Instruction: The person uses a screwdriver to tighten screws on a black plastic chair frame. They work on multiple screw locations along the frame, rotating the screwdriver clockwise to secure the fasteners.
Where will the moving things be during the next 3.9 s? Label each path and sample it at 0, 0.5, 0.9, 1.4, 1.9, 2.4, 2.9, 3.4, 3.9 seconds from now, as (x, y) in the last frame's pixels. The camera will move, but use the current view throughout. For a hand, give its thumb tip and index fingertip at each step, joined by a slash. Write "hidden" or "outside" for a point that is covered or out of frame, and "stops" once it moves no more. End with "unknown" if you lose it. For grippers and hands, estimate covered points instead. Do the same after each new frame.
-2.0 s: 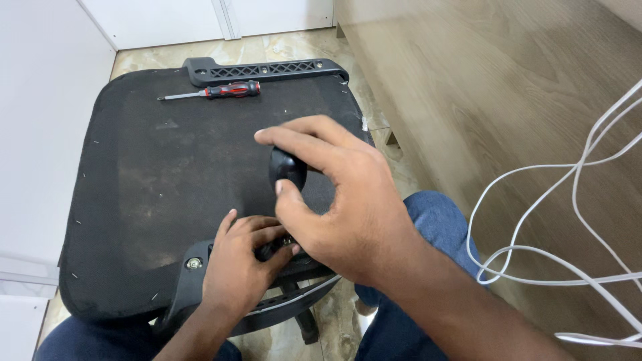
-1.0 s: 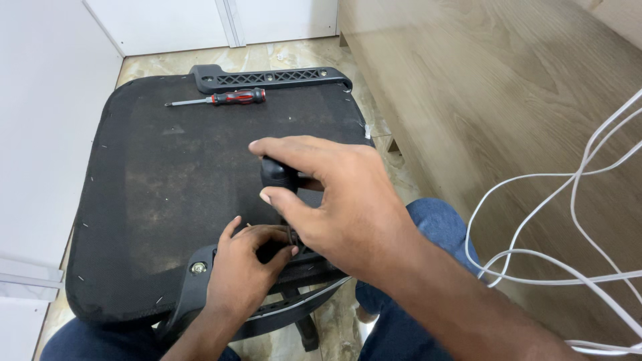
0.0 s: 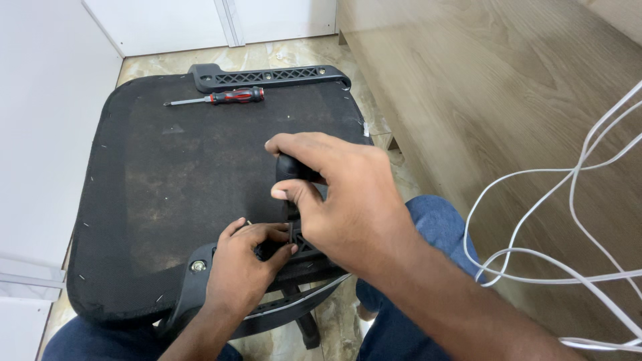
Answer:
black-handled screwdriver: (290, 176) (288, 194) (291, 201) (293, 190) (291, 200) (293, 196) (287, 186) (288, 193) (293, 183)
right hand: (277, 187)/(270, 146) (284, 183)/(241, 148) (287, 185)/(270, 156) (287, 178)/(247, 147) (286, 182)/(275, 148) (297, 194)/(264, 154) (285, 199)/(265, 162) (289, 190)/(255, 166) (287, 192)/(266, 157)

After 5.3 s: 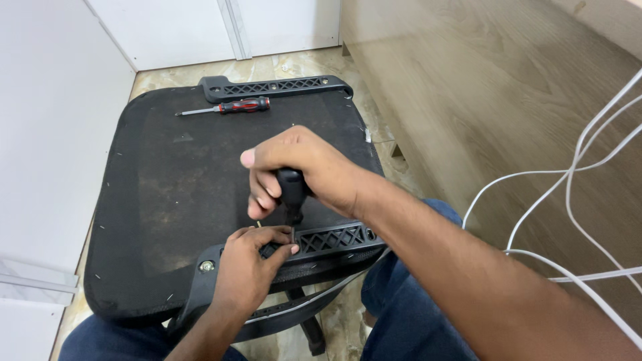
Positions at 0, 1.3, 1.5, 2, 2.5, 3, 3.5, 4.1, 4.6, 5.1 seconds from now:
black-handled screwdriver: (292, 195) (268, 200) (261, 196) (289, 206) (292, 190) (271, 199) (252, 180) (278, 173) (286, 202) (343, 166)
left hand: (295, 248)/(288, 243) (288, 249)/(285, 241) (294, 248)/(287, 248) (297, 248)/(290, 243) (293, 251)/(291, 245) (287, 254)/(282, 247) (285, 257)/(284, 252) (294, 250)/(287, 244) (295, 252)/(289, 244) (288, 263)/(268, 209)
right hand: (248, 157)/(272, 195) (228, 155)/(238, 185) (204, 165)/(226, 200) (214, 148)/(218, 243) (240, 104)/(223, 177) (260, 135)/(248, 162) (235, 187)/(214, 193) (253, 183)/(252, 159) (274, 186)/(263, 151) (359, 150)/(363, 117)

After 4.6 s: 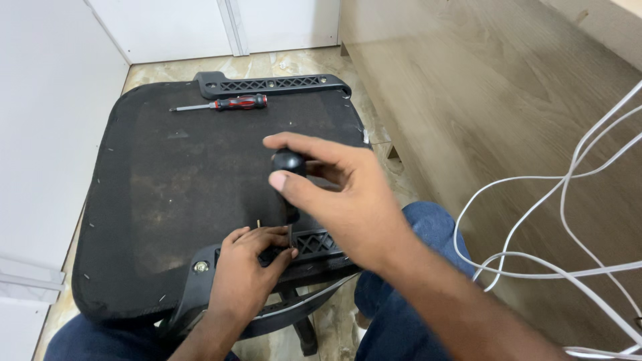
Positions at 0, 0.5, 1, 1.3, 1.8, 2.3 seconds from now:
black-handled screwdriver: (289, 199) (345, 165) (337, 185) (333, 187) (319, 187) (311, 192)
left hand: (295, 251)/(288, 242) (287, 261)/(267, 206) (289, 256)/(280, 236) (289, 249)/(281, 239) (292, 241)/(282, 236) (294, 246)/(281, 237)
right hand: (278, 182)/(267, 146) (362, 149)/(367, 115) (365, 176)/(358, 138) (358, 179)/(347, 139) (338, 185)/(314, 143) (328, 192)/(290, 156)

